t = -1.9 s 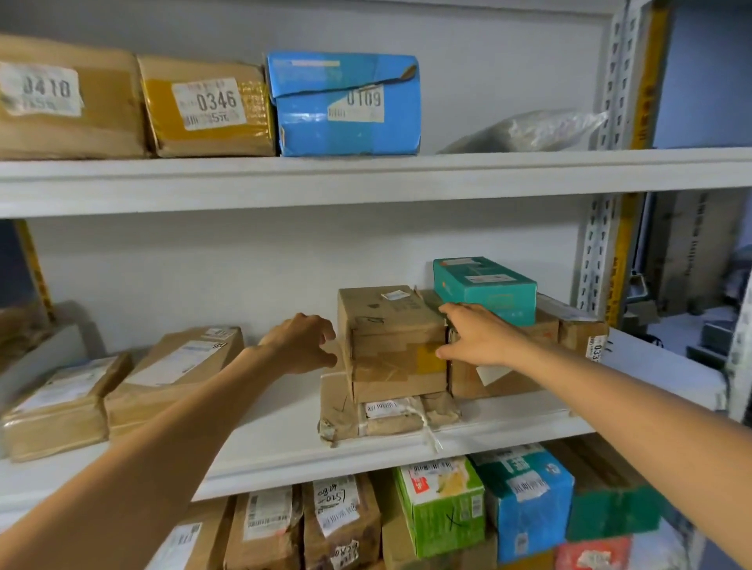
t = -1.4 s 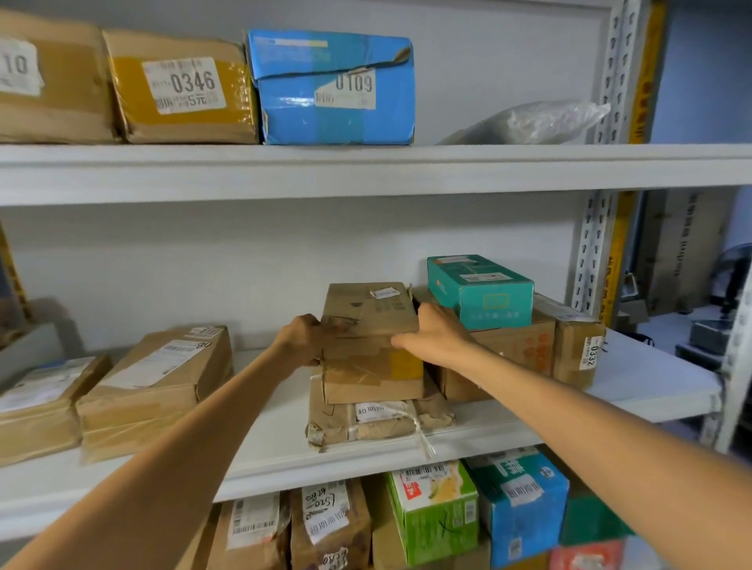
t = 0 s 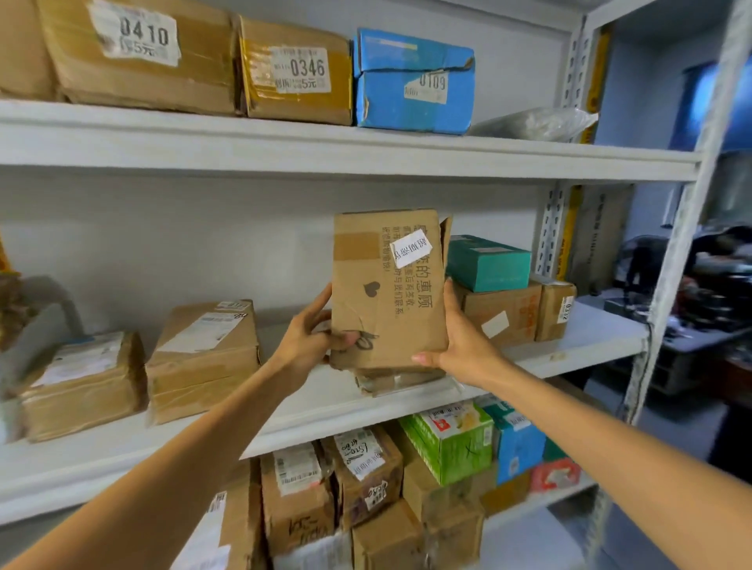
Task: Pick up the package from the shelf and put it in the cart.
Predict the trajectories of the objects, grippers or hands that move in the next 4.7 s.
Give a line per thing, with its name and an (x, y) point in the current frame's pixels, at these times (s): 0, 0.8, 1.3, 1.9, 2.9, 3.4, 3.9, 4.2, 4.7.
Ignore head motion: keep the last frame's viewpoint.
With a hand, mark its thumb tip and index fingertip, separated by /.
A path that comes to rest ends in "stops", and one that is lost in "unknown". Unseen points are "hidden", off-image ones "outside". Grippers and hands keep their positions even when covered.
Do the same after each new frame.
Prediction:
brown cardboard box with heart print: (389, 289) (668, 349) outside hidden hidden hidden hidden hidden hidden
left hand: (359, 344)/(339, 281) (619, 417)/(583, 321) outside unknown
right hand: (411, 359)/(449, 275) (696, 464)/outside unknown

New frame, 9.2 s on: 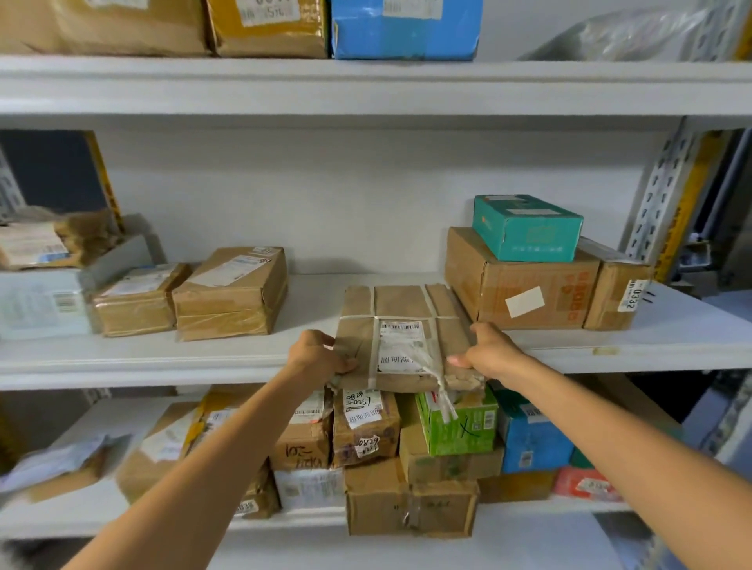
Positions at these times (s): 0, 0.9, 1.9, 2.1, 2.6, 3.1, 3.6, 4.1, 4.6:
flat brown parcel tied with white string: (402, 335) (406, 365) (405, 373) (413, 359) (595, 393) outside hidden hidden hidden
left hand: (359, 361)/(336, 344) (353, 397)/(333, 348) (340, 408)/(331, 345) (341, 400)/(337, 331) (502, 420)/(491, 342) outside unknown
right hand: (445, 359)/(468, 327) (453, 390)/(468, 333) (458, 418)/(473, 343) (471, 414)/(491, 334) (664, 492)/(737, 387) unknown

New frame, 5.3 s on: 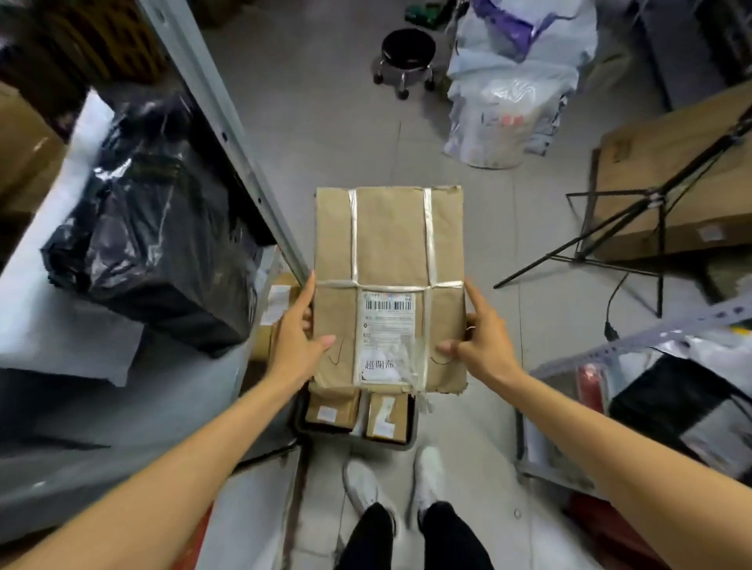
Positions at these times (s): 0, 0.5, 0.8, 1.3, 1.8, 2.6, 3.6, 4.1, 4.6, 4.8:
flat brown parcel tied with white string: (389, 289) (384, 369) (391, 393) (379, 390) (375, 394) (361, 383) (362, 368) (369, 372) stops
left hand: (332, 339)/(310, 271) (341, 399)/(331, 352) (353, 413)/(346, 370) (345, 411)/(337, 369) (343, 417)/(333, 377) (378, 415)/(342, 411) (381, 382)/(350, 372) (371, 298)/(348, 262) (422, 184)/(379, 123) (421, 266)/(350, 183)
right hand: (438, 347)/(457, 274) (415, 406)/(426, 358) (420, 423)/(430, 382) (409, 417)/(416, 379) (406, 417)/(411, 379) (396, 354)/(374, 337) (405, 370)/(394, 345) (404, 295)/(404, 276) (474, 204)/(483, 166) (498, 254)/(478, 179)

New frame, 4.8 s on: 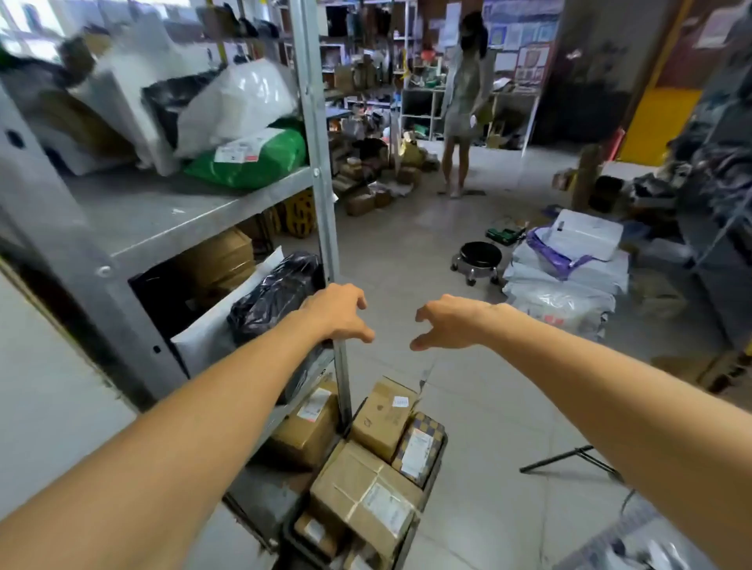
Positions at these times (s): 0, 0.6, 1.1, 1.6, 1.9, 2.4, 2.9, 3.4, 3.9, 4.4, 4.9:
left hand: (377, 339)/(365, 305) outside unknown
right hand: (411, 345)/(420, 319) outside unknown

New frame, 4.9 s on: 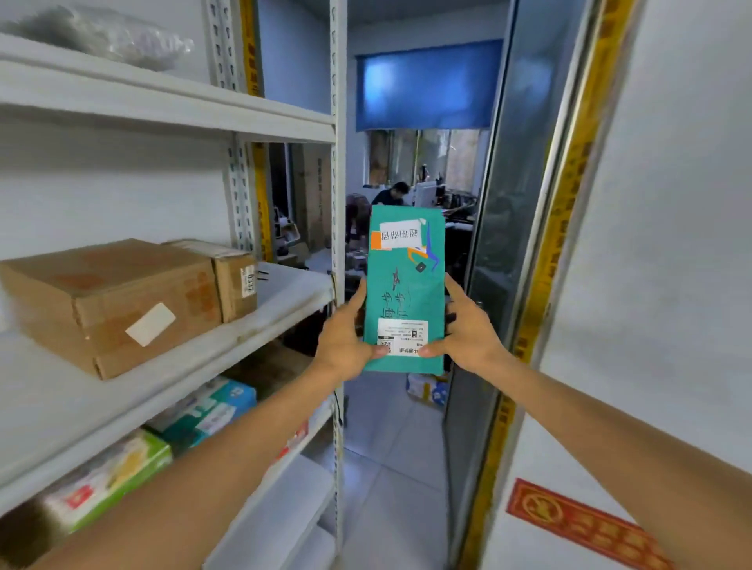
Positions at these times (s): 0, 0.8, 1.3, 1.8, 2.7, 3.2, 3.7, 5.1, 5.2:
teal box with white labels: (405, 289) outside outside outside outside outside outside outside outside
left hand: (389, 353)/(369, 277) outside outside outside outside outside outside outside outside
right hand: (416, 358)/(430, 273) outside outside outside outside outside outside outside outside

